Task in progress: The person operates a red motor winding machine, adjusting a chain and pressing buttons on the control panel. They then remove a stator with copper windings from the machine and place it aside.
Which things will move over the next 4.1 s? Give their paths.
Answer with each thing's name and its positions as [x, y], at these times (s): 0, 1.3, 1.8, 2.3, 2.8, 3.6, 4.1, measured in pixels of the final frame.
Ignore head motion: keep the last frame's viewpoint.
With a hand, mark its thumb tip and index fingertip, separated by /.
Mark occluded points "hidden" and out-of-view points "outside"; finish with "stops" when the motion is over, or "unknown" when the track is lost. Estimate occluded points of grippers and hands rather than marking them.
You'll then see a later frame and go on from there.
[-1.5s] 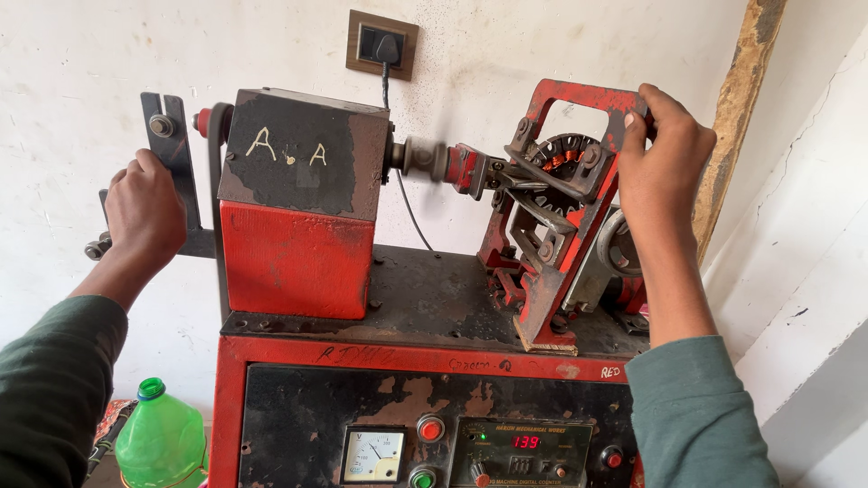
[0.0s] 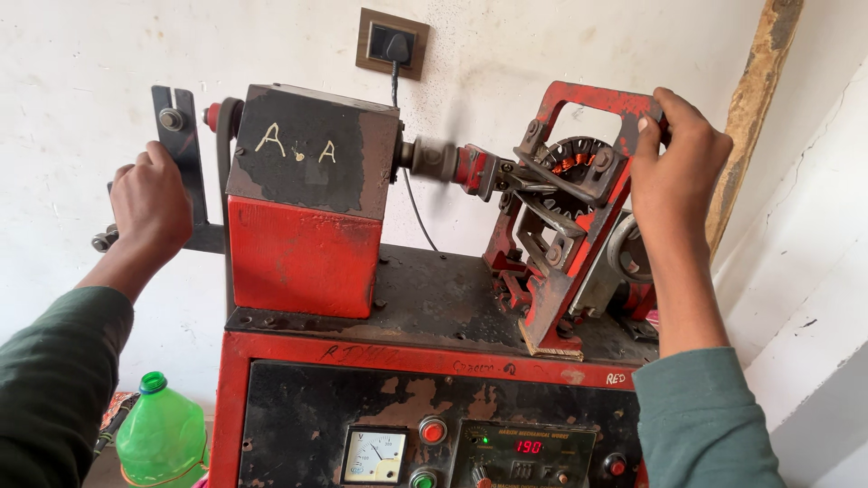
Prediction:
right hand: [652, 122]/[661, 89] [653, 122]/[660, 89] [654, 121]/[656, 93] [655, 123]/[656, 91] [651, 123]/[658, 94] [655, 121]/[655, 120] [652, 119]/[651, 110]

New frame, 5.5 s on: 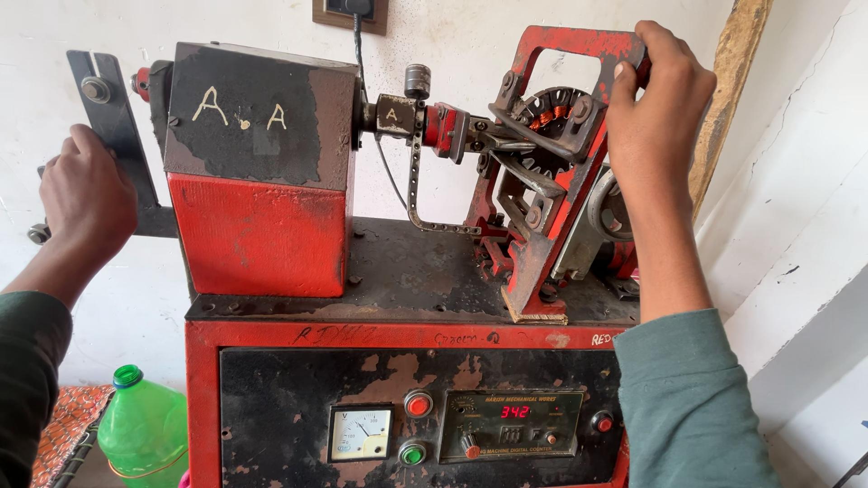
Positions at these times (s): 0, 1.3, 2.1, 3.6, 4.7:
metal lever handle: hidden hidden [644, 312] [644, 312] [677, 315]
left hand: [114, 149]/[94, 150] [705, 58]/[661, 83] [723, 89]/[696, 122] [608, 172]/[602, 201] [726, 285]/[716, 302]
right hand: [632, 72]/[640, 30] [636, 86]/[637, 99] [720, 101]/[713, 109] [587, 185]/[598, 185] [676, 231]/[703, 253]

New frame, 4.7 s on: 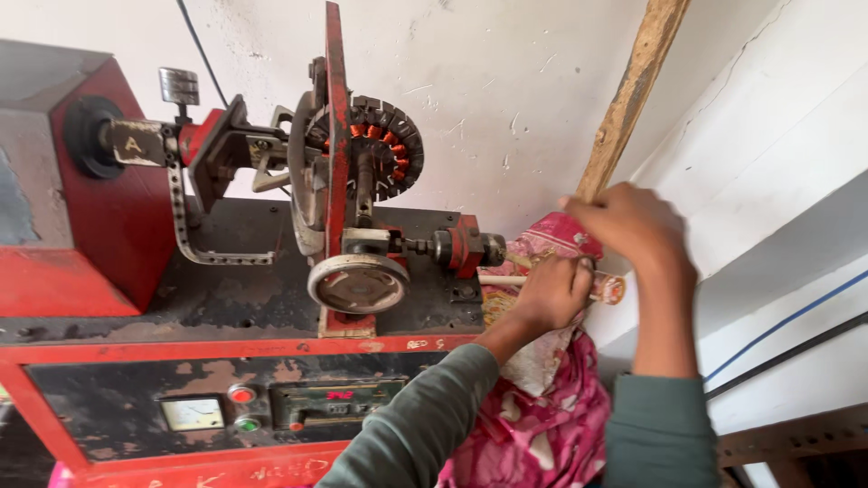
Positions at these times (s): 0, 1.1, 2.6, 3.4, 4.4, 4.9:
stator with copper windings: [373, 146] [373, 146] [356, 126] [348, 133] [380, 138] [359, 146]
left hand: [591, 270]/[584, 280] [586, 268]/[583, 277] [322, 274]/[327, 266] [351, 212]/[352, 198] stops
right hand: [550, 215]/[579, 235] [579, 199]/[619, 225] [344, 152]/[347, 118] [341, 152]/[342, 119] [362, 142]/[362, 128] [361, 142]/[356, 131]

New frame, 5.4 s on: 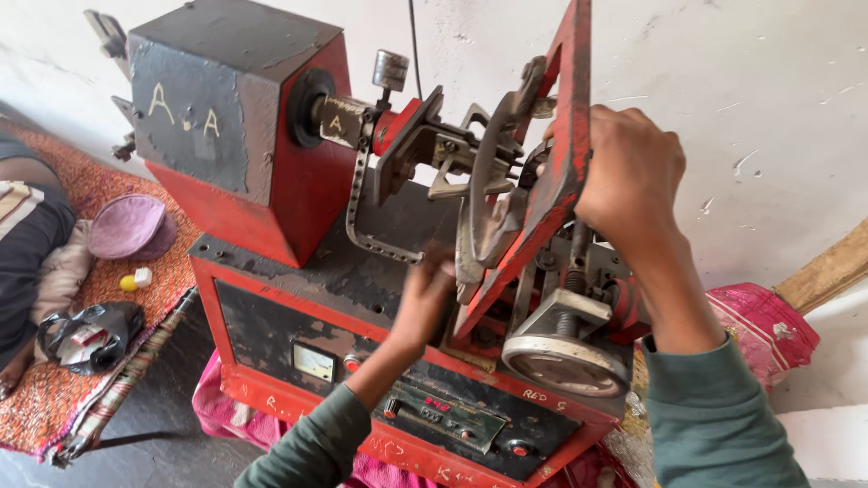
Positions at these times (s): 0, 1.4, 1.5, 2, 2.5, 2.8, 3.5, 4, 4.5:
stator with copper windings: [545, 169] [561, 175] [599, 182] [614, 183] [619, 187] [621, 179] [616, 159] [602, 179] [593, 165]
perforated metal winding arm: [355, 201] [389, 117] [398, 122] [387, 109] stops
left hand: [446, 263]/[443, 242] [431, 237]/[431, 213] [439, 212]/[444, 188] [493, 202]/[481, 173] [477, 189]/[475, 179] [471, 191]/[472, 187] [489, 199]/[492, 194] stops
right hand: [553, 161]/[559, 144] [545, 183]/[553, 150] [547, 187]/[537, 153] [562, 195]/[554, 165] [560, 205]/[556, 163] [553, 205]/[560, 158] [538, 204]/[539, 167] [542, 212]/[545, 168] [552, 189]/[545, 157]

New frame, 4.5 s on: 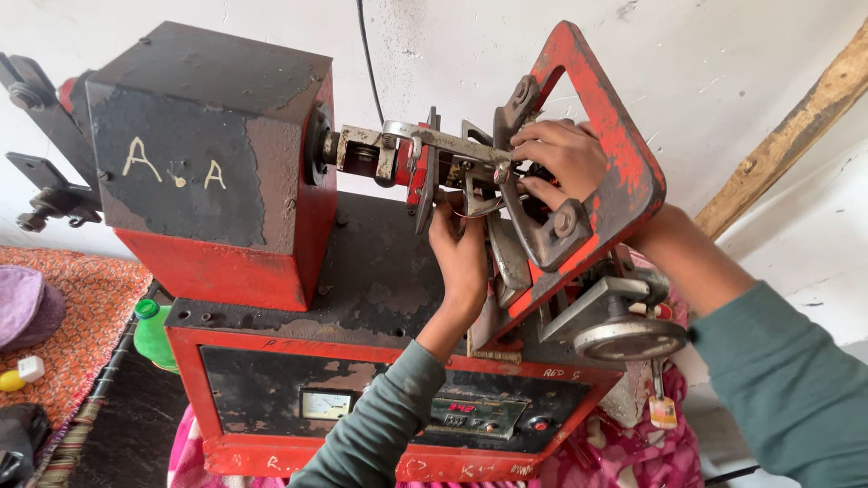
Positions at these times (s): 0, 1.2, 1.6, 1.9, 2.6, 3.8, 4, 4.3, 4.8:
stator with copper windings: [556, 163] [570, 178] [570, 178] [570, 178] [570, 178] [569, 188] [567, 187] [577, 190] [583, 183]
left hand: [475, 206]/[474, 201] [481, 215]/[486, 211] [483, 219]/[492, 212] [484, 216]/[489, 211] [486, 227]/[485, 230] [456, 235]/[487, 223] [452, 235]/[493, 235] [490, 240]/[487, 212] [477, 212]/[499, 197]
right hand: [530, 189]/[519, 161] [486, 224]/[504, 207] [483, 227]/[495, 207] [476, 250]/[494, 219] [511, 314]/[510, 284] [570, 175]/[572, 147] [574, 180]/[575, 148] [596, 171]/[594, 151] [616, 169]/[615, 152]

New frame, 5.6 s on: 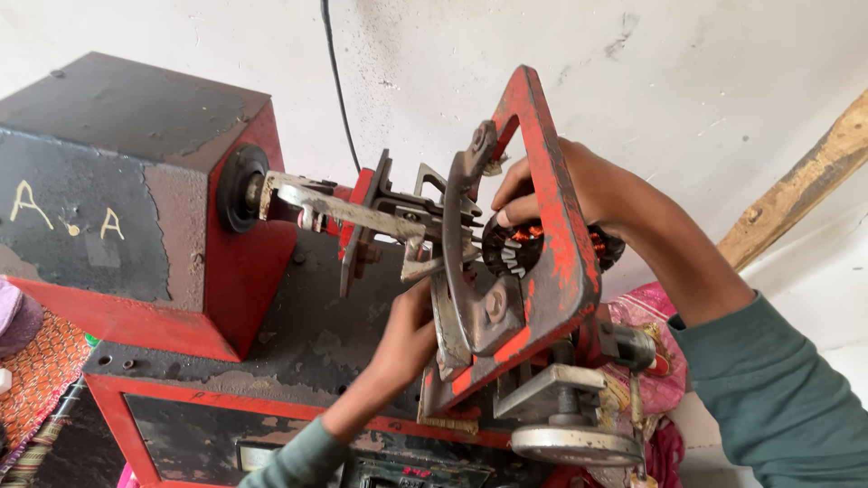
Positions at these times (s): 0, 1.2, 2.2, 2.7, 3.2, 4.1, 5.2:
stator with copper windings: [549, 239] [560, 230] [560, 231] [567, 220] [551, 223] [569, 224] [566, 225]
left hand: [454, 307]/[461, 286] [504, 213]/[504, 197] [512, 202]/[503, 194] [509, 210]/[521, 185] [516, 189]/[527, 169] [523, 209]/[530, 187] [524, 213]/[528, 187]
right hand: [505, 220]/[505, 209] [556, 210]/[542, 200] [562, 212]/[553, 191] [554, 217]/[558, 177] [556, 203]/[552, 188] [570, 225]/[566, 213] [552, 258]/[559, 254]

